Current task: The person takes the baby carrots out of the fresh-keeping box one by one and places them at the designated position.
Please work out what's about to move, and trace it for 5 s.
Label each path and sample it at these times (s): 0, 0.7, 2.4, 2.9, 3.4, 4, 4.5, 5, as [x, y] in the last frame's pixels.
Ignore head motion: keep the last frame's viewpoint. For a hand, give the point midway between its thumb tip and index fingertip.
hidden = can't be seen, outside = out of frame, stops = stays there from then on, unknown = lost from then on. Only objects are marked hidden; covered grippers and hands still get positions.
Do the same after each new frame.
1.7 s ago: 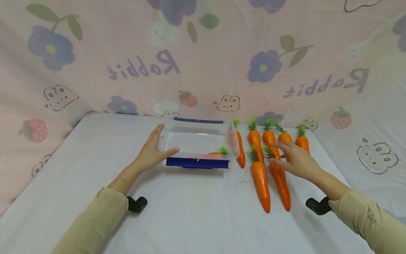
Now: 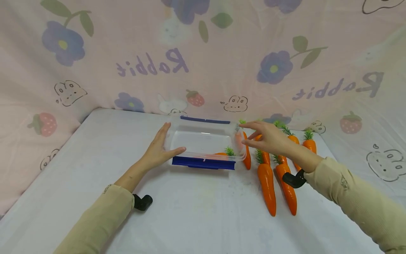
orange toy carrot with green top: [216, 155] [216, 155] [211, 151] [209, 149] [209, 145] [210, 139] [214, 133] [222, 127]
right hand: [244, 134] [231, 143] [219, 151] [214, 148] [211, 142] [214, 133] [220, 127] [230, 121]

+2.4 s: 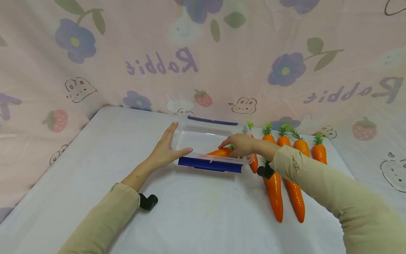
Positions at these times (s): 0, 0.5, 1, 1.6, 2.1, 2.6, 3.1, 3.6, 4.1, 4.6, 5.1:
orange toy carrot with green top: [218, 153] [215, 150] [216, 146] [217, 140] [221, 135] [230, 129] [244, 124] [261, 124] [276, 126] [288, 137] [299, 147]
right hand: [226, 153] [221, 149] [218, 144] [221, 135] [228, 129] [238, 123] [253, 120] [272, 120] [288, 122] [300, 132] [310, 143]

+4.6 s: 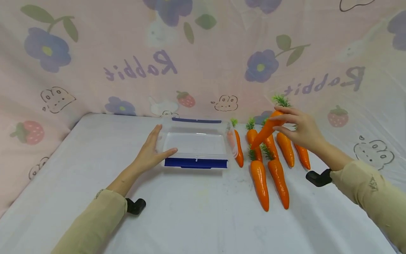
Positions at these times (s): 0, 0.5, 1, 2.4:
orange toy carrot with green top: [266, 130] [277, 138] [290, 151] hidden
right hand: [277, 124] [287, 134] [297, 143] unknown

